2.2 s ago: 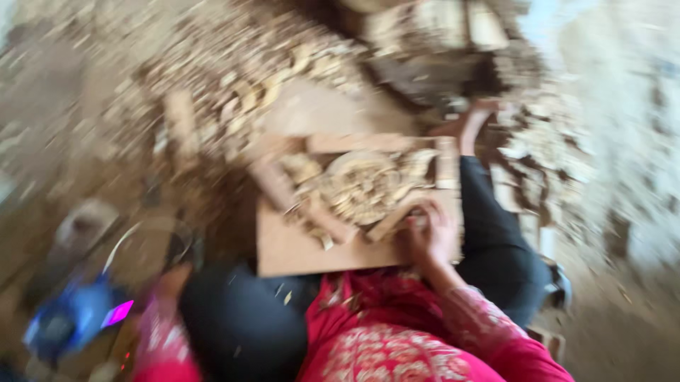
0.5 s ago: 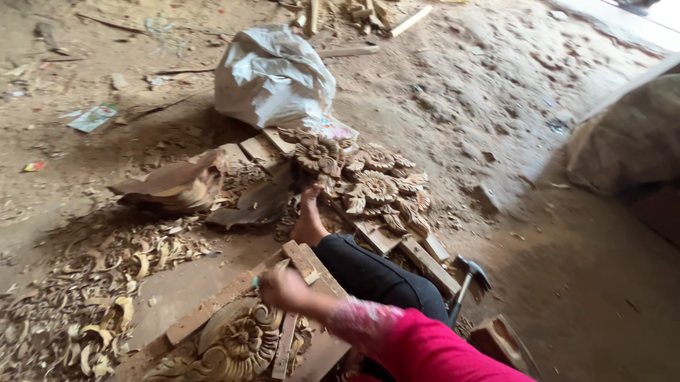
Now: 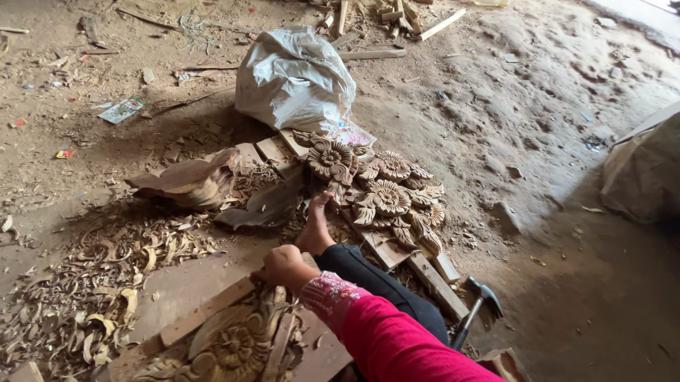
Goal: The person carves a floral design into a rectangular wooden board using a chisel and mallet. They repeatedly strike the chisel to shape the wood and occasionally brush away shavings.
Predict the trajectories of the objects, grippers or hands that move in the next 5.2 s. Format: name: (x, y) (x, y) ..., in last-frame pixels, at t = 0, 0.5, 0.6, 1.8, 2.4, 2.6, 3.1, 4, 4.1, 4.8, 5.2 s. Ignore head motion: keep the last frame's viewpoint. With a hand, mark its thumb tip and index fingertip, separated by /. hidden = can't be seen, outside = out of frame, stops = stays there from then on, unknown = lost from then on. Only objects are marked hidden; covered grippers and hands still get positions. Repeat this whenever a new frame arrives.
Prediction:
wooden board with floral carving: (239, 345) (268, 351) (267, 353) (264, 356) (270, 349) stops
small green marking pen: hidden hidden hidden (260, 248) (274, 292) (272, 293) (266, 303) (256, 320) (260, 317) (288, 296) (284, 292)
right hand: (251, 278)/(274, 272) (281, 264)/(297, 262) (279, 266)/(292, 256) (251, 260)/(248, 257) (263, 301)/(279, 295) (258, 297)/(252, 299) (258, 312)/(261, 314) (242, 327)/(249, 324) (240, 347)/(242, 343) (273, 300)/(278, 296) (271, 316)/(260, 318)

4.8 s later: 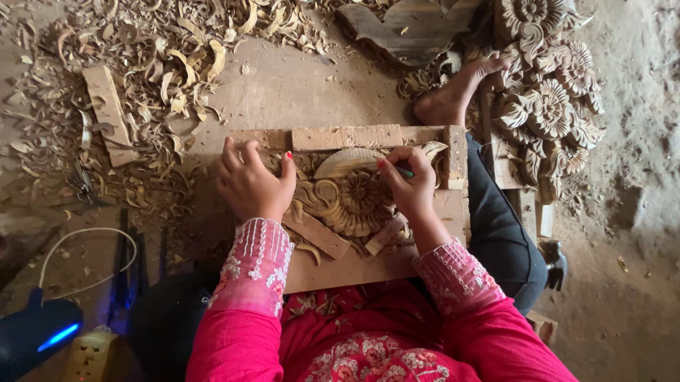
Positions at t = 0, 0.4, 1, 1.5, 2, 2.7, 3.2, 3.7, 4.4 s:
small green marking pen: (402, 171) (400, 164) (397, 154) (393, 161) (387, 164) (385, 167) (383, 174) (364, 159) (372, 167)
right hand: (382, 164)/(390, 164) (376, 182)/(366, 177) (386, 150)/(380, 146) (379, 156)/(383, 151) (375, 158)/(380, 154) (373, 168)/(378, 162) (370, 175)/(374, 169) (353, 159)/(357, 153) (357, 165)/(364, 160)

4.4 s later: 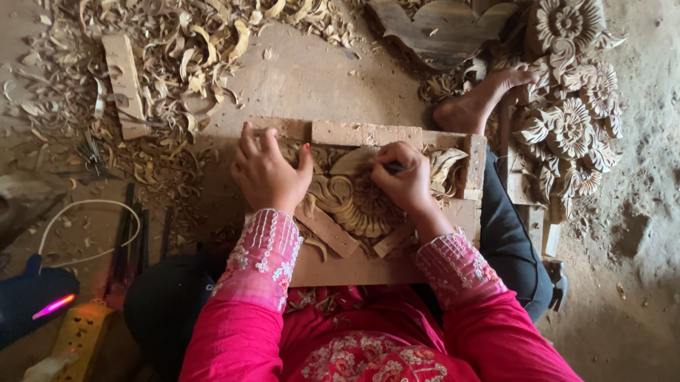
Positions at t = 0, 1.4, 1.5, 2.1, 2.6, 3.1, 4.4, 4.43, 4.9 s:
small green marking pen: (390, 167) (416, 169) (417, 169) (416, 168) (416, 169) (415, 169) (421, 180) (421, 182) (416, 184)
right hand: (375, 162)/(382, 158) (407, 161)/(414, 161) (406, 160)/(413, 161) (404, 161)/(411, 160) (408, 160)/(415, 160) (403, 163)/(410, 162) (406, 172)/(413, 172) (407, 173)/(415, 173) (405, 179)/(414, 176)

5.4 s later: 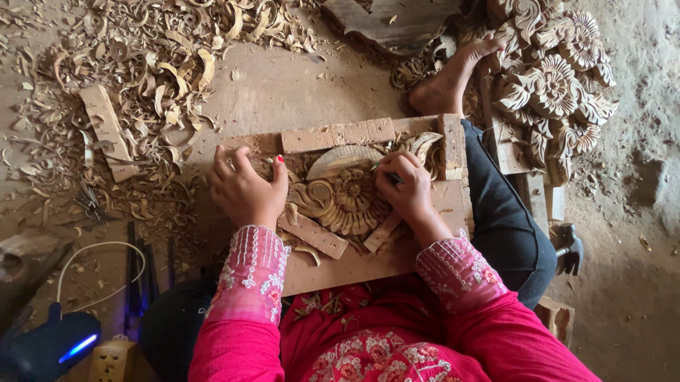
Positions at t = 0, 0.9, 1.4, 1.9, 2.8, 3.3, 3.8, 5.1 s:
small green marking pen: (389, 176) (355, 165) (345, 169) (356, 180) (340, 174) (339, 180) (347, 180) (354, 181)
right hand: (380, 169)/(386, 168) (342, 164)/(347, 158) (333, 169)/(340, 164) (342, 174)/(349, 171) (328, 175)/(334, 171) (324, 178)/(330, 174) (333, 178)/(342, 176) (342, 180)/(350, 176)

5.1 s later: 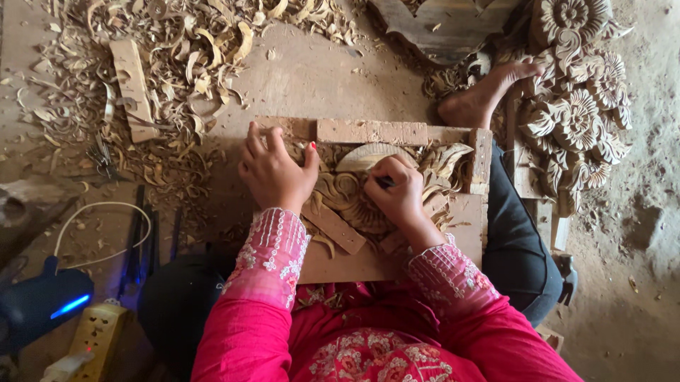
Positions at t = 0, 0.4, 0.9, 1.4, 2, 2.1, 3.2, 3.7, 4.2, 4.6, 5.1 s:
small green marking pen: (382, 180) (361, 233) (332, 307) (111, 317) hidden hidden hidden hidden hidden hidden hidden
long thin metal chisel: hidden hidden hidden hidden hidden hidden hidden (318, 260) (306, 270) (332, 264) (292, 215)
wooden block mallet: (551, 338) (551, 338) (551, 338) (551, 338) (551, 338) (551, 338) (551, 338) (551, 338) (551, 338) (555, 375) (577, 299)
left hand: (308, 147)/(278, 132) (306, 147)/(275, 124) (293, 325)/(301, 318) (107, 334)/(102, 332) (125, 279)/(125, 281) (128, 267)/(134, 270) (171, 271)/(165, 270) (349, 278)/(344, 268) (336, 289)/(330, 276) (351, 281)/(348, 275) (322, 224)/(321, 221)
right hand: (371, 178)/(379, 175) (381, 193)/(388, 195) (347, 307)/(346, 288) (357, 251)/(368, 225) (357, 255)/(365, 227) (368, 256)/(375, 230) (516, 207)/(504, 181) (594, 254)/(596, 244) (503, 297)/(519, 284) (544, 371)/(577, 361) (557, 292)/(582, 260)

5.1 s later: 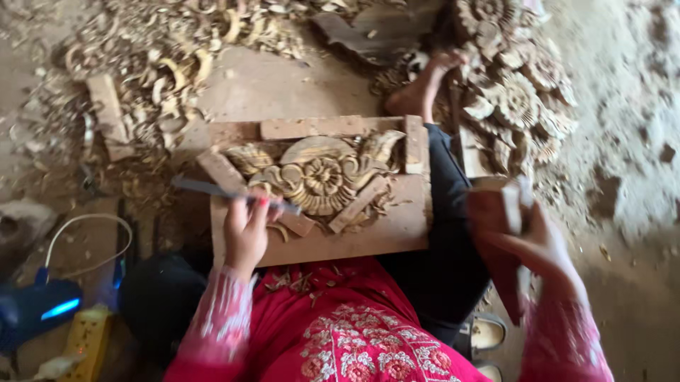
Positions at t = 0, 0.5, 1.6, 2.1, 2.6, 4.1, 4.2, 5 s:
long thin metal chisel: (236, 195) (247, 126) (271, 102) (275, 106) (282, 107) (300, 101) (301, 103) (315, 104)
wooden block mallet: (501, 239) (394, 175) (282, 8) (273, 10) (300, 14) (352, 3) (357, 20) (334, 36)
left hand: (264, 201)/(264, 199) (273, 126)/(269, 126) (293, 118)/(284, 117) (295, 118)/(286, 118) (300, 123)/(292, 123) (312, 125)/(302, 124) (312, 125)/(302, 123) (318, 130)/(312, 129)
right hand: (488, 237)/(510, 206) (395, 212)/(419, 154) (276, 35)/(275, 3) (271, 23)/(285, 2) (299, 47)/(276, 13) (342, 7)/(361, 3) (339, 10)/outside (374, 65)/outside

